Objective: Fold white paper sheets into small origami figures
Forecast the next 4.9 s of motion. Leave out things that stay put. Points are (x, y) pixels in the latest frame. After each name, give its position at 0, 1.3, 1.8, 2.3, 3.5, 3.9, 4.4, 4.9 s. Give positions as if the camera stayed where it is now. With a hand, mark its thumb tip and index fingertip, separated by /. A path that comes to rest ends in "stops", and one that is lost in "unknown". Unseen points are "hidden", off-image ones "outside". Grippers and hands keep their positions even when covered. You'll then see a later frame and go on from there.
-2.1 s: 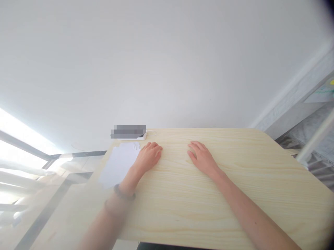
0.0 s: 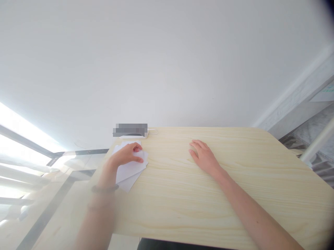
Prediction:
small white paper sheet: (134, 164) (145, 153) (179, 152) (185, 150) (183, 152) (184, 157) stops
left hand: (142, 160)/(141, 151) (145, 138)/(147, 132) (175, 144)/(172, 138) (179, 150)/(171, 136) (178, 150)/(180, 147) (175, 149)/(179, 146) (177, 149)/(179, 148) (178, 149)/(179, 149)

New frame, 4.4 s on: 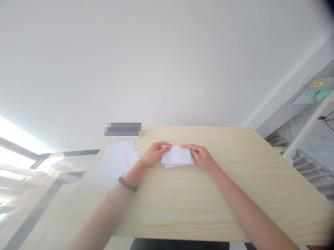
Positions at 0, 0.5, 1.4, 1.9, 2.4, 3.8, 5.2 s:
left hand: (170, 148)/(172, 148) (171, 149)/(172, 148) (172, 149)/(171, 149) (172, 148)/(171, 147) (172, 148)/(171, 148) (173, 148)/(173, 151) (175, 143)/(175, 146)
right hand: (190, 150)/(181, 148) (185, 148)/(182, 146) (184, 150)/(182, 147) (184, 150)/(181, 148) (184, 151)/(180, 148) (184, 151)/(181, 149) (183, 144)/(181, 147)

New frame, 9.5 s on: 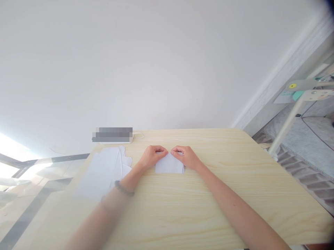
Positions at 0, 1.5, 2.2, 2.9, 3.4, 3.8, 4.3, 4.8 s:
right hand: (173, 153)/(172, 157) (175, 152)/(171, 155) (174, 154)/(172, 156) (178, 152)/(172, 153) (175, 151)/(174, 155) (181, 148)/(179, 153) (179, 150)/(178, 152) (177, 152)/(175, 154)

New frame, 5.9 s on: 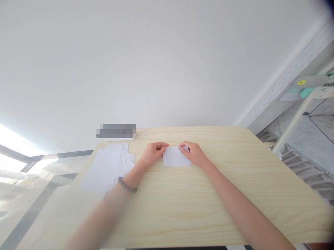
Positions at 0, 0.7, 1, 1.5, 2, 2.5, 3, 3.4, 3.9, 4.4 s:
left hand: (166, 148)/(170, 147) (168, 148)/(169, 151) (167, 146)/(169, 148) (167, 147)/(168, 150) (168, 152)/(170, 147) stops
right hand: (182, 148)/(180, 150) (183, 148)/(178, 151) (181, 147)/(178, 146) (182, 146)/(184, 152) (181, 146)/(181, 148) (183, 150)/(176, 145) (184, 153)/(175, 149) stops

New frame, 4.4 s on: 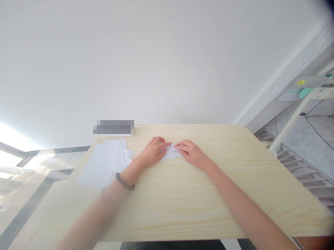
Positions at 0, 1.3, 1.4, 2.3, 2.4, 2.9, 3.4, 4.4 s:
small white paper sheet: (171, 152) (169, 153) (169, 153) (168, 160) (169, 160) (170, 165) (171, 164) (170, 161)
left hand: (166, 150)/(173, 144) (169, 148)/(170, 148) (168, 148)/(171, 144) (168, 149)/(167, 153) (168, 150)/(169, 153) (172, 152)/(172, 158) (173, 152)/(172, 155) (170, 150)/(170, 155)
right hand: (182, 151)/(173, 149) (181, 152)/(172, 151) (181, 153)/(172, 151) (178, 153)/(177, 156) (178, 153)/(177, 156) (176, 154)/(176, 159) (177, 153)/(176, 156) (181, 154)/(180, 157)

